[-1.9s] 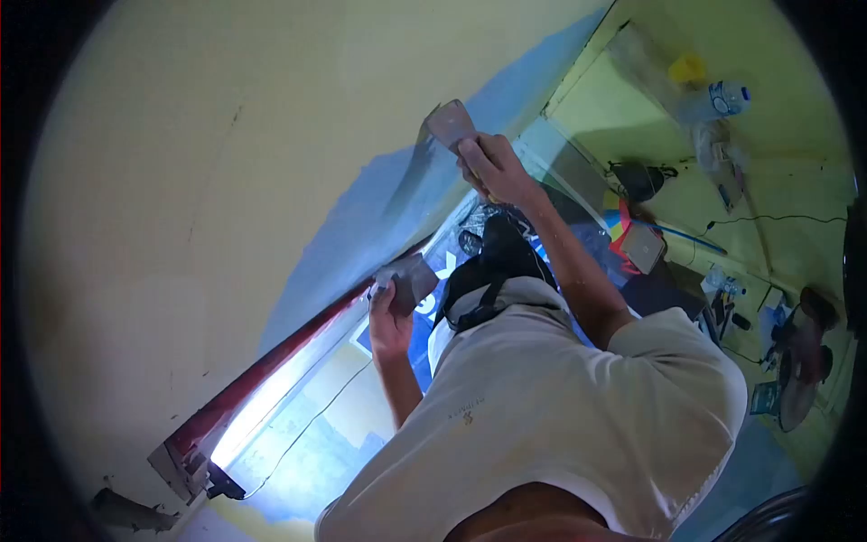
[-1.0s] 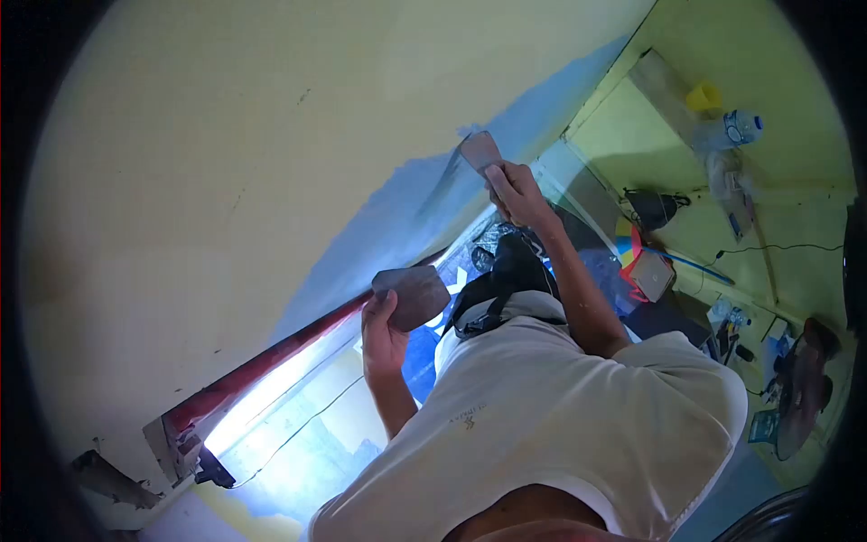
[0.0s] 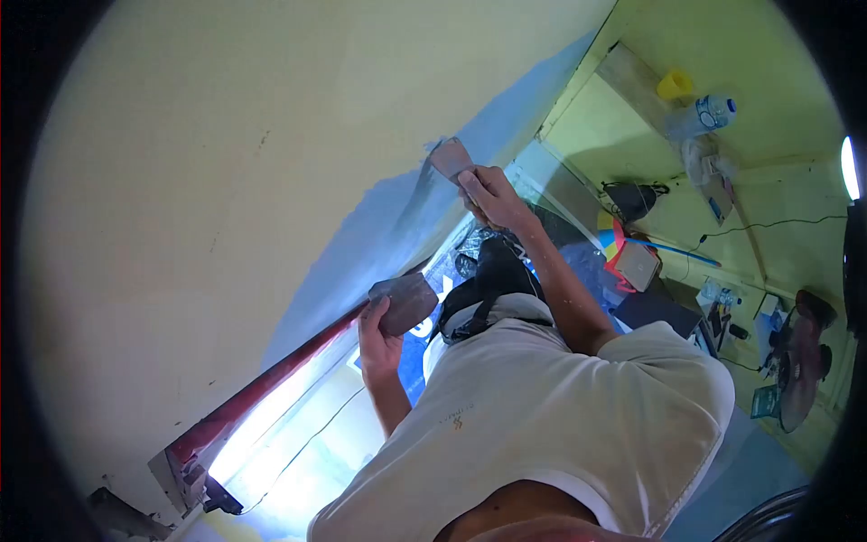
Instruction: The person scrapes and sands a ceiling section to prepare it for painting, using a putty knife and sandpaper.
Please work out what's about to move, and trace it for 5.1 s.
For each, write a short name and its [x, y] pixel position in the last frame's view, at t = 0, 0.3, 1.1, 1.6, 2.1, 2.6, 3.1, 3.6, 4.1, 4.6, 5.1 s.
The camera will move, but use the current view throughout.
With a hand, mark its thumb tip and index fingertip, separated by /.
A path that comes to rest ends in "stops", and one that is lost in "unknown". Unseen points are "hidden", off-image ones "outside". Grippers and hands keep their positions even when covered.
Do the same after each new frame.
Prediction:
metal putty knife with yellow handle: [457, 164] [452, 161] [451, 161] [447, 169] [445, 177] [449, 174] [445, 173] stops
right hand: [463, 172]/[463, 194] [461, 171]/[458, 189] [458, 171]/[461, 194] [457, 180]/[460, 201] [452, 187]/[455, 206] [456, 184]/[454, 204] [451, 181]/[453, 204] [449, 176]/[451, 200] [448, 188]/[454, 211] [452, 188]/[455, 209] [449, 181]/[455, 204]

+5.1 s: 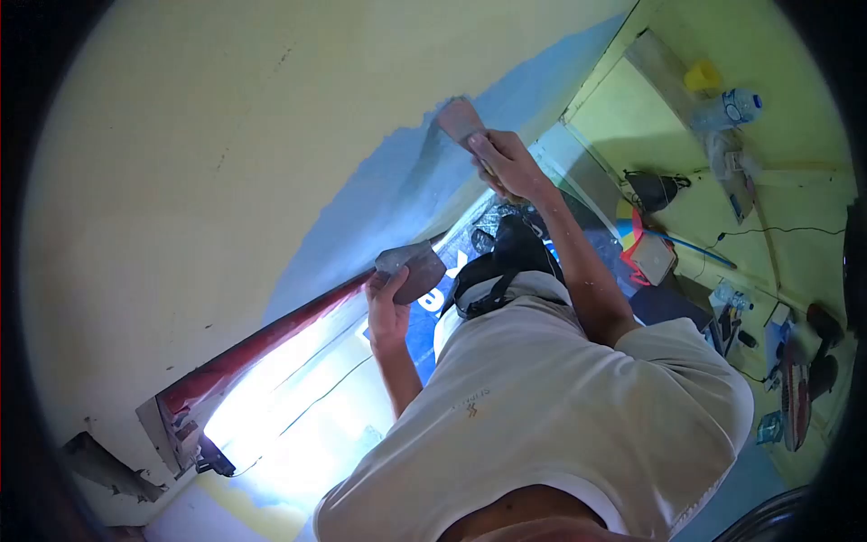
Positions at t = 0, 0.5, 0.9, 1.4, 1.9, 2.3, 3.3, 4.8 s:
metal putty knife with yellow handle: [465, 127] [467, 124] [450, 125] [447, 135] [444, 132] [456, 131] [460, 124] [447, 137]
right hand: [472, 136]/[477, 161] [472, 133]/[474, 161] [462, 139]/[465, 164] [457, 145]/[461, 172] [456, 146]/[459, 177] [462, 136]/[467, 166] [470, 135]/[473, 164] [457, 143]/[460, 174]

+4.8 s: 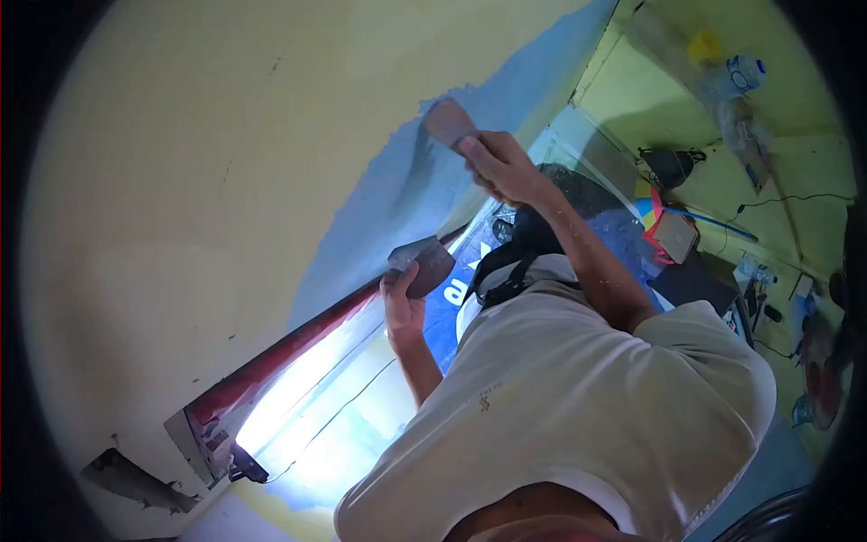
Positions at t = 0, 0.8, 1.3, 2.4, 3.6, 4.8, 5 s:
metal putty knife with yellow handle: [454, 129] [452, 121] [448, 122] [421, 168] [491, 98] [498, 101] [501, 100]
folded gray sandpaper: [421, 266] [423, 267] [420, 269] [425, 276] [430, 204] [470, 191] [475, 188]
left hand: [411, 261]/[407, 254] [412, 266]/[409, 259] [411, 271]/[410, 258] [418, 280]/[419, 273] [408, 202]/[414, 193] [455, 187]/[459, 179] [461, 183]/[465, 177]
right hand: [464, 134]/[471, 165] [463, 128]/[470, 161] [454, 132]/[463, 159] [421, 180]/[434, 200] [501, 102]/[501, 128] [499, 106]/[495, 125] [503, 103]/[499, 119]

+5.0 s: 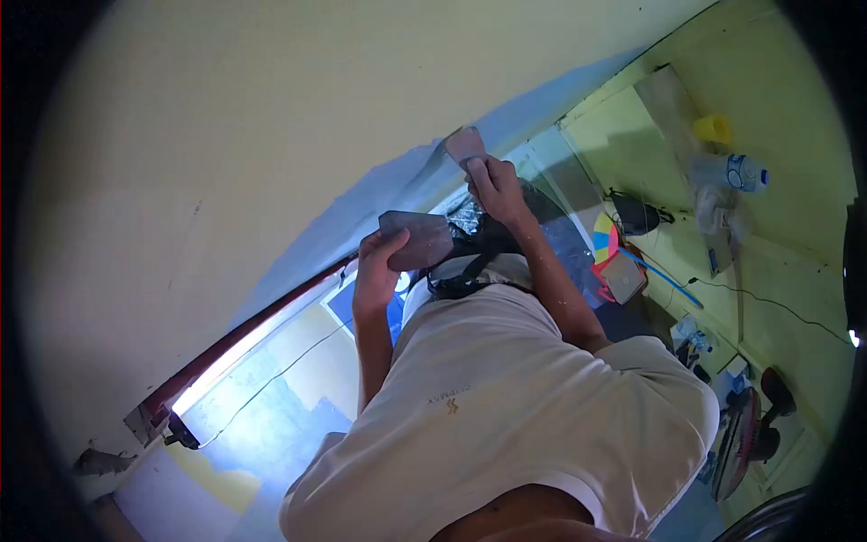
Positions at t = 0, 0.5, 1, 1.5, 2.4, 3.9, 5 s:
metal putty knife with yellow handle: [469, 152] [460, 153] [457, 156] [456, 156] [445, 162] [435, 161] [447, 154]
folded gray sandpaper: [416, 240] [414, 243] [414, 249] [418, 253] [403, 250] [396, 256] [405, 255]
left hand: [403, 233]/[410, 225] [399, 236]/[406, 228] [401, 242]/[407, 233] [407, 245]/[412, 232] [392, 244]/[399, 234] [384, 249]/[393, 240] [392, 248]/[401, 238]
right hand: [469, 158]/[461, 170] [460, 163]/[455, 180] [456, 165]/[447, 178] [461, 163]/[459, 187] [450, 168]/[446, 190] [440, 168]/[442, 199] [455, 163]/[450, 185]

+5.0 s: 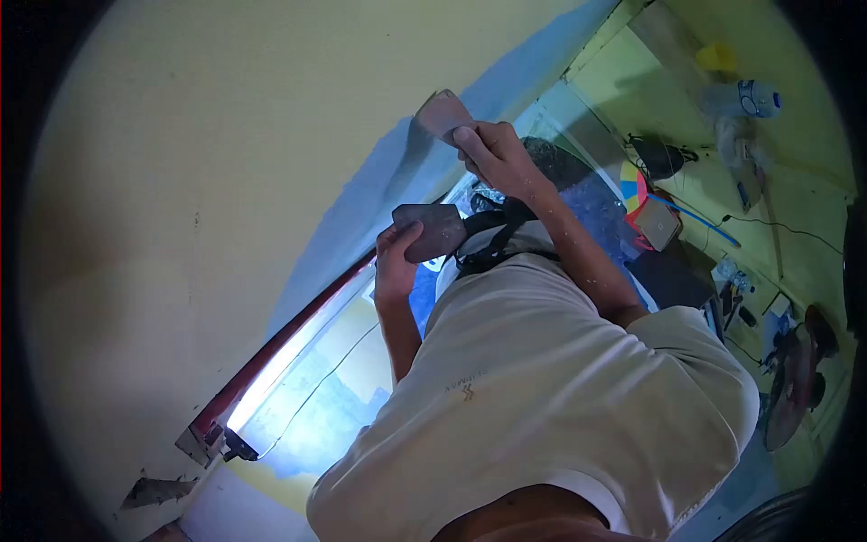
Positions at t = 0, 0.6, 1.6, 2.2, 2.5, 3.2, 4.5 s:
metal putty knife with yellow handle: [450, 122] [437, 125] [433, 126] [433, 127] [430, 133] [423, 134] [430, 133]
right hand: [458, 129]/[459, 152] [448, 132]/[450, 158] [446, 133]/[449, 168] [442, 135]/[446, 169] [441, 142]/[444, 171] [434, 141]/[439, 168] [440, 143]/[447, 172]

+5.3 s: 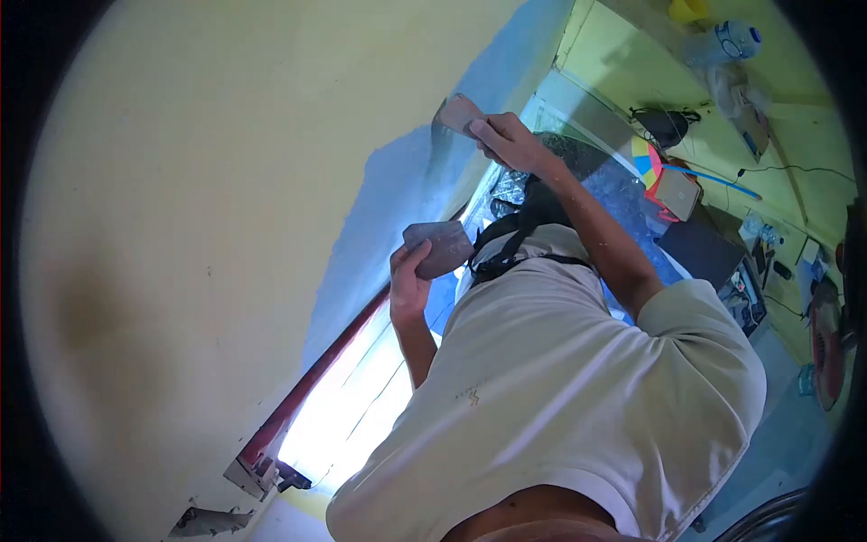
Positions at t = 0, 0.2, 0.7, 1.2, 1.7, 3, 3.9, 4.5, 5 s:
metal putty knife with yellow handle: [465, 118] [463, 116] [473, 101] [480, 95] [469, 100] [475, 96] [479, 104] [476, 100] [468, 108]
right hand: [471, 120]/[476, 144] [471, 116]/[479, 141] [478, 106]/[486, 132] [489, 100]/[493, 126] [479, 104]/[480, 129] [482, 100]/[484, 124] [485, 110]/[477, 123] [481, 111]/[484, 131] [472, 117]/[485, 136]

